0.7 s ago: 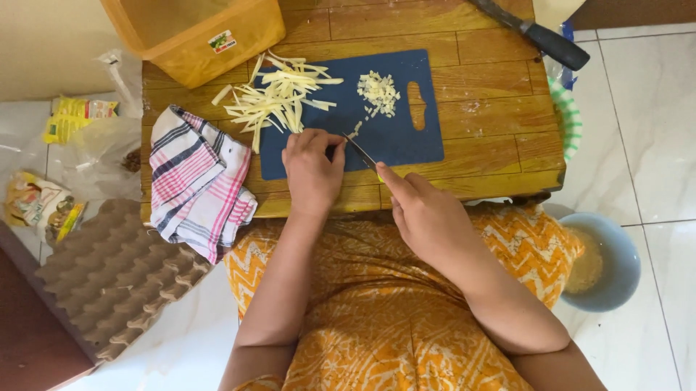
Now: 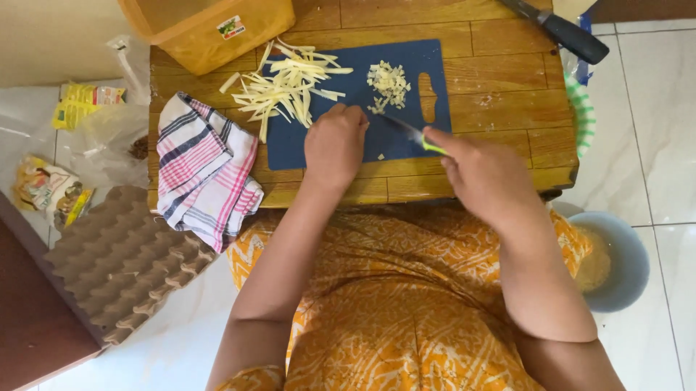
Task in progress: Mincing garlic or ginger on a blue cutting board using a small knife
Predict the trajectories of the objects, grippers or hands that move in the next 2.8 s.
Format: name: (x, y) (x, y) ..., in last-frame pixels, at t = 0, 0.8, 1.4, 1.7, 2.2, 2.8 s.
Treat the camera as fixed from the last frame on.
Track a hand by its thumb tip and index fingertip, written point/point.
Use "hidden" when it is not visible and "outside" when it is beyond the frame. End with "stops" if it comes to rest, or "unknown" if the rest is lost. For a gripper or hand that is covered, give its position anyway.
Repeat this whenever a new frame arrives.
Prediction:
small green-handled knife: (415, 136) (412, 92) (403, 96) (404, 100) (403, 134) (397, 133)
small bunch of pale vegetable strips: hidden hidden hidden (330, 97) (380, 130) (382, 122)
left hand: (360, 129)/(360, 128) (379, 111)/(377, 104) (327, 87)/(330, 84) (323, 105)/(323, 98) (370, 138)/(377, 131) (378, 131)/(379, 126)
right hand: (455, 158)/(429, 128) (433, 124)/(423, 91) (428, 122)/(412, 100) (429, 125)/(412, 100) (429, 167)/(412, 146) (427, 167)/(406, 144)

